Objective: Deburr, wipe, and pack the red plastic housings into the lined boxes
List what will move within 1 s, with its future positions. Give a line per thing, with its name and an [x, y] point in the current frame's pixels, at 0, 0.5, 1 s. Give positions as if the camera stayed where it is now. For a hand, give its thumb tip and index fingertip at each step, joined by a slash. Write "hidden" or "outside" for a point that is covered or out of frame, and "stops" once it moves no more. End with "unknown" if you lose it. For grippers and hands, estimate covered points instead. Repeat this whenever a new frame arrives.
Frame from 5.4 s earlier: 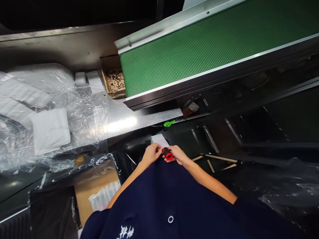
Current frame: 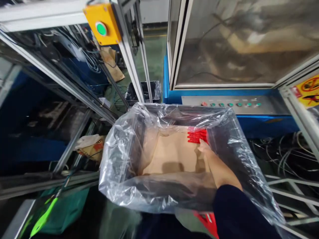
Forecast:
red and black plastic housing: [197, 140] [174, 149] [119, 169]

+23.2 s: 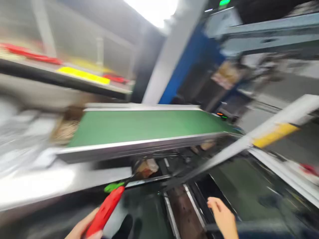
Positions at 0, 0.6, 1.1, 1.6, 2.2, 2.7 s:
white sponge block: [47, 157] [28, 169] outside outside outside outside
right hand: [210, 201]/[208, 203] [8, 175]/[36, 162] outside/[46, 237] outside outside outside

